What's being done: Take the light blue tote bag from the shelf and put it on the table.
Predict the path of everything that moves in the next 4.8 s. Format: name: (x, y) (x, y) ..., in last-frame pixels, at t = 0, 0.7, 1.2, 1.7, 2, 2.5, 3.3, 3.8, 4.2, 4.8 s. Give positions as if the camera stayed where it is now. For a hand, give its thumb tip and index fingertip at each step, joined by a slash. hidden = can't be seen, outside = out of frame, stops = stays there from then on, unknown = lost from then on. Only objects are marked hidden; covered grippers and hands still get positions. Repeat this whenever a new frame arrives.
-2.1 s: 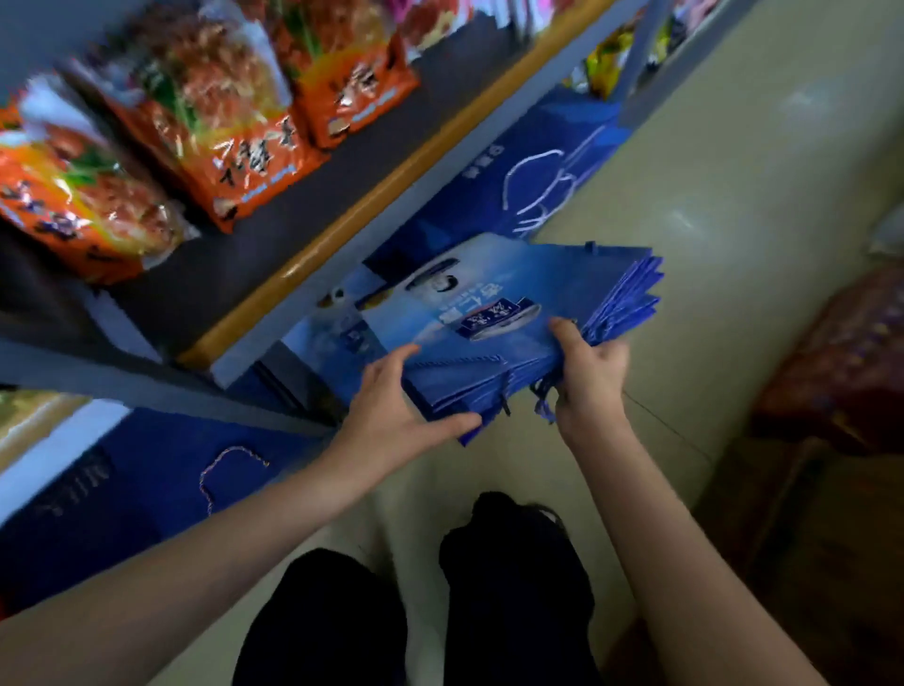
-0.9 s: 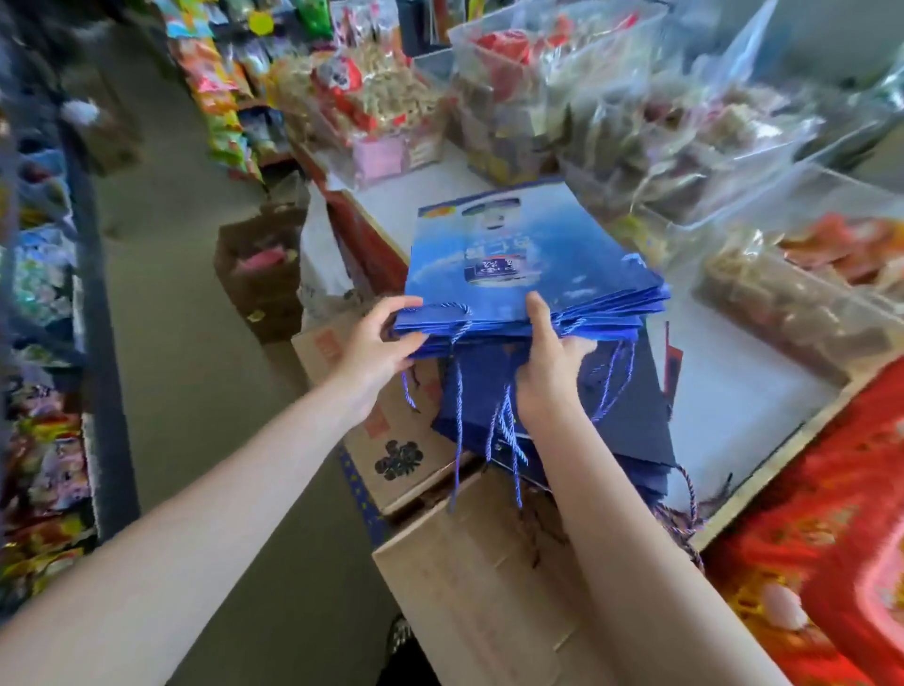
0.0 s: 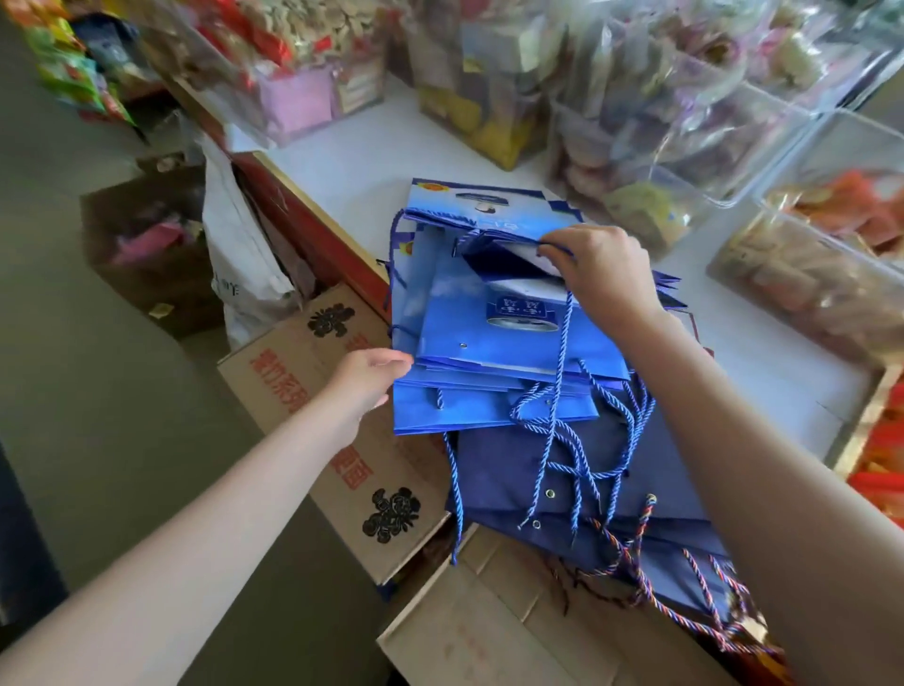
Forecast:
stack of light blue tote bags: (501, 314) (501, 312) (492, 305) (494, 297) (491, 270) stops
light blue tote bag with woman's portrait: (494, 215) (495, 235) (486, 217) (484, 222) (481, 214) (476, 232) stops
left hand: (406, 362)/(413, 356) (435, 338)/(443, 339) (408, 344)/(418, 358) (401, 355)/(401, 356) (371, 319)/(364, 299) (259, 619)/(271, 620) outside outside outside outside
right hand: (544, 240)/(544, 241) (505, 320)/(517, 277) (506, 276)/(502, 250) (507, 295)/(507, 265) (511, 288)/(511, 247) (452, 451)/(436, 418) outside outside outside outside

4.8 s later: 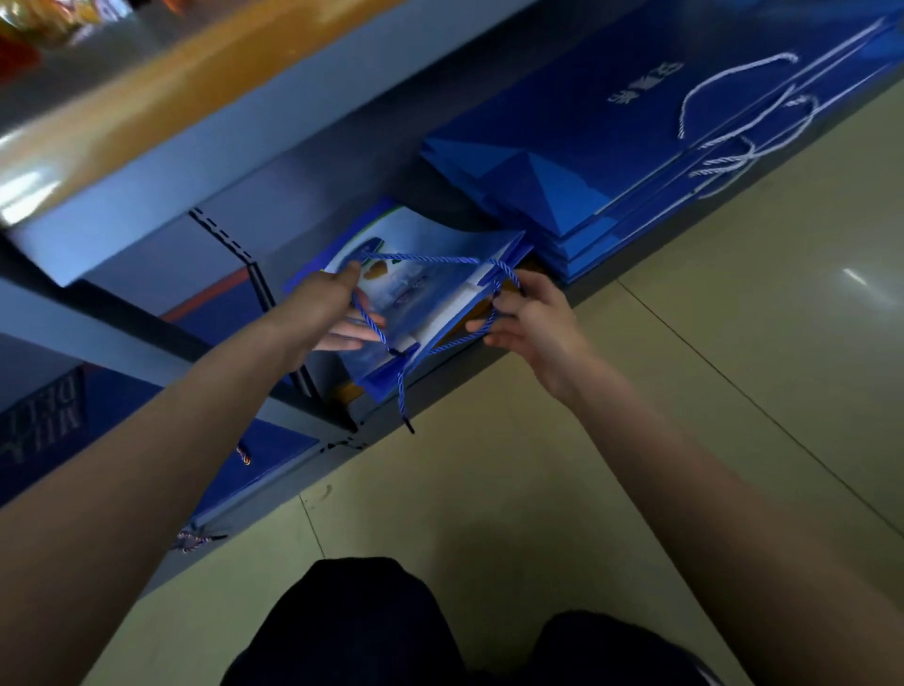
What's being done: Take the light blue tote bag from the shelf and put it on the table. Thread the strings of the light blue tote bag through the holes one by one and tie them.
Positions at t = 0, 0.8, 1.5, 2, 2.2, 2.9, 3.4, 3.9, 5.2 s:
light blue tote bag with almond picture: (410, 290) (351, 233) hidden hidden hidden hidden hidden hidden hidden
left hand: (361, 255)/(370, 304) (406, 309)/(420, 290) unknown
right hand: (502, 299)/(504, 277) (804, 154)/(755, 151) unknown

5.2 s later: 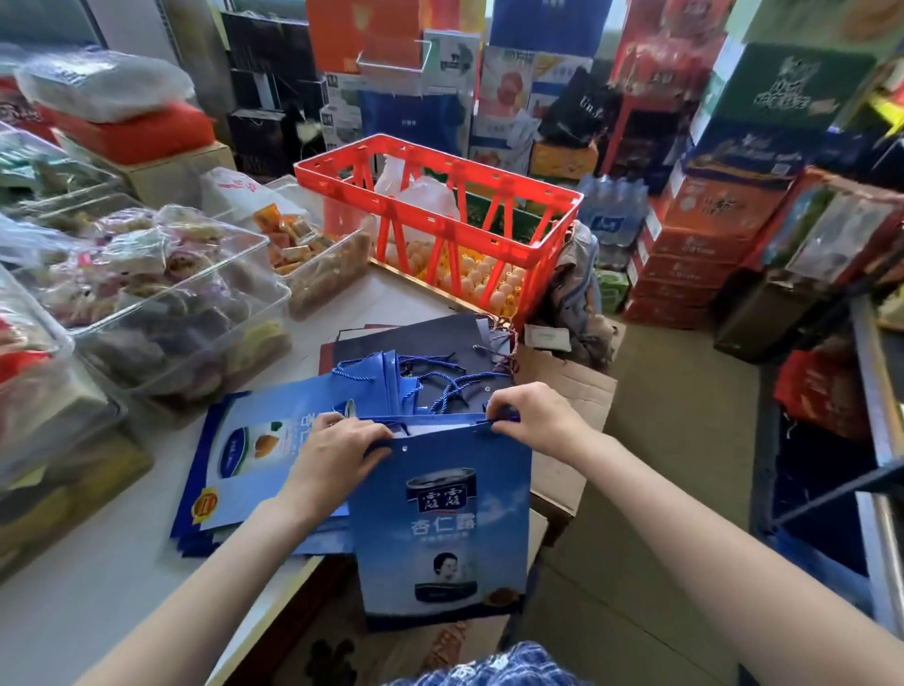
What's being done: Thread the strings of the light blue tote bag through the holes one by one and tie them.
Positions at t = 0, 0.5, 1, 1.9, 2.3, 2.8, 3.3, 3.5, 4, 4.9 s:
light blue tote bag with woman's portrait: (444, 521) (432, 537) (474, 492) (470, 504) (470, 506) (471, 500) (429, 515) (439, 520) (453, 559) (461, 549)
left hand: (385, 461)/(386, 453) (405, 436)/(406, 435) (409, 390)/(410, 397) (421, 391)/(421, 397) (423, 384)/(423, 395) (436, 384)/(428, 405) (439, 451)/(419, 446) (443, 466)/(427, 463) (443, 462)/(424, 465) (436, 483)/(429, 479)
right hand: (492, 423)/(488, 416) (498, 247)/(497, 241) (456, 395)/(454, 393) (443, 390)/(439, 381) (435, 390)/(433, 384) (442, 394)/(448, 392) (444, 420)/(428, 421) (438, 451)/(425, 457) (433, 454)/(429, 457) (499, 430)/(497, 444)

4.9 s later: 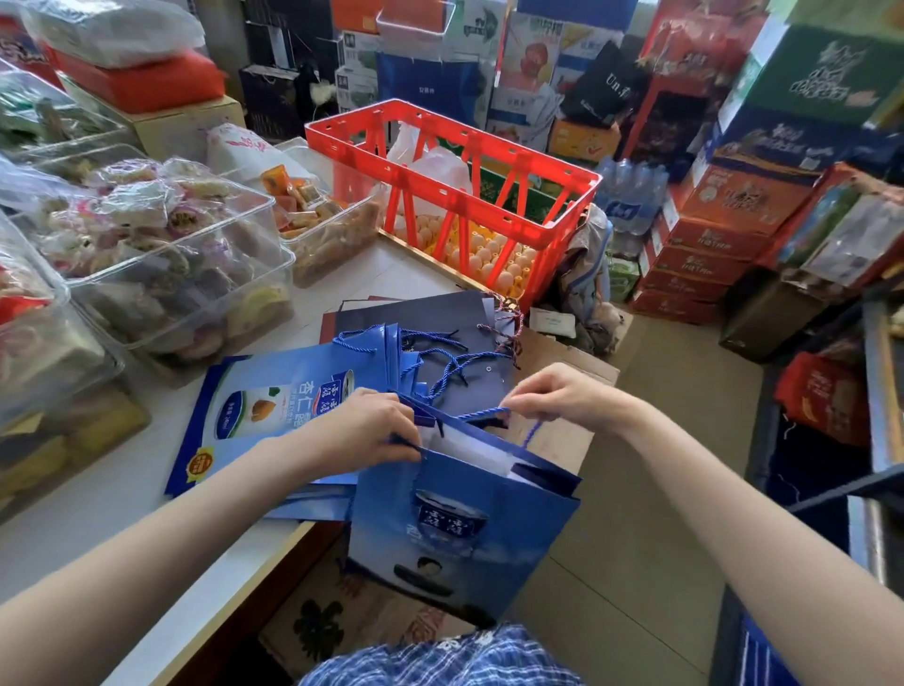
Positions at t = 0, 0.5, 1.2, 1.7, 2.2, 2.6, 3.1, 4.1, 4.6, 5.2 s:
light blue tote bag with woman's portrait: (452, 523) (587, 523) (580, 472) (494, 494) (451, 513) (482, 503) (479, 484) (471, 494) (450, 502) (449, 492)
left hand: (432, 457)/(425, 452) (583, 394)/(538, 408) (518, 450)/(528, 402) (477, 391)/(469, 393) (450, 416)/(436, 400) (449, 415)/(455, 401) (454, 393)/(446, 386) (453, 407)/(450, 404) (458, 440)/(451, 424) (436, 455)/(443, 430)
right hand: (499, 409)/(497, 423) (662, 360)/(655, 385) (616, 340)/(604, 355) (667, 309)/(667, 287) (540, 355)/(529, 355) (493, 395)/(498, 403) (466, 406)/(478, 404) (451, 412)/(470, 405) (470, 433)/(492, 421) (474, 420)/(456, 412)

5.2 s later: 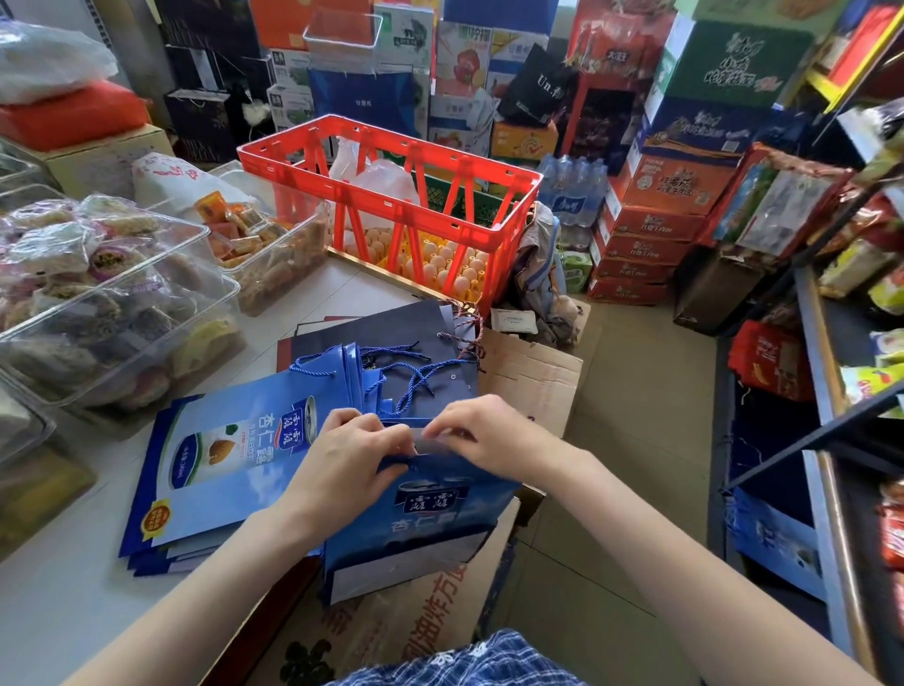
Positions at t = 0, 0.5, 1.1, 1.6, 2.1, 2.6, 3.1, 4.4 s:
light blue tote bag with woman's portrait: (420, 512) (422, 516) (405, 550) (441, 547) (480, 561) (454, 565) (382, 615) (390, 600)
left hand: (403, 476)/(407, 450) (402, 470)/(402, 450) (392, 475)/(394, 462) (410, 455)/(426, 448) (486, 425)/(464, 432) (467, 473)/(468, 472) (409, 485)/(415, 477) (390, 502)/(394, 508)
right hand: (437, 435)/(418, 429) (409, 454)/(398, 450) (448, 434)/(456, 440) (436, 442)/(432, 444) (501, 443)/(499, 446) (488, 502)/(503, 521) (448, 502)/(453, 509) (399, 515)/(401, 510)

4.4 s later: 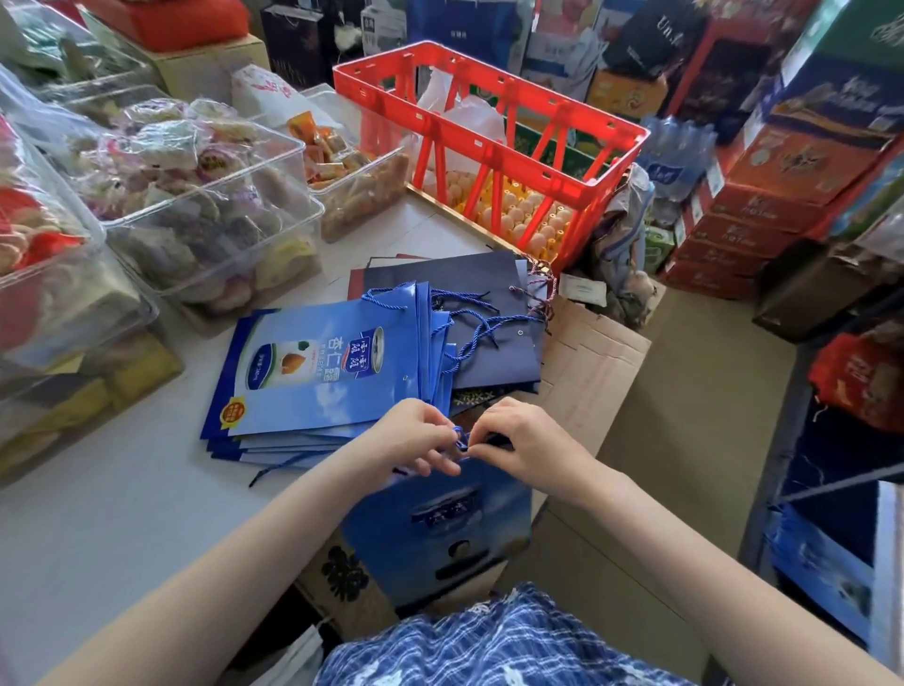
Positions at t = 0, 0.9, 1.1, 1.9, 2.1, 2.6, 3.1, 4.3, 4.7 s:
light blue tote bag with woman's portrait: (445, 526) (434, 520) (430, 485) (427, 473) (430, 466) stops
left hand: (455, 437)/(458, 444) (464, 438)/(462, 436) (465, 418)/(466, 419) (456, 408)/(455, 409) (454, 405)/(457, 407) (457, 396)/(458, 394) (463, 400)/(465, 397) (464, 398)/(464, 395) (458, 405)/(453, 400)
right hand: (463, 451)/(465, 447) (463, 441)/(453, 435) (469, 424)/(461, 413) (467, 409)/(456, 405) (466, 403)/(458, 401) (478, 380)/(474, 381) (464, 395)/(462, 402) (474, 408)/(471, 381) (470, 407)/(466, 394)

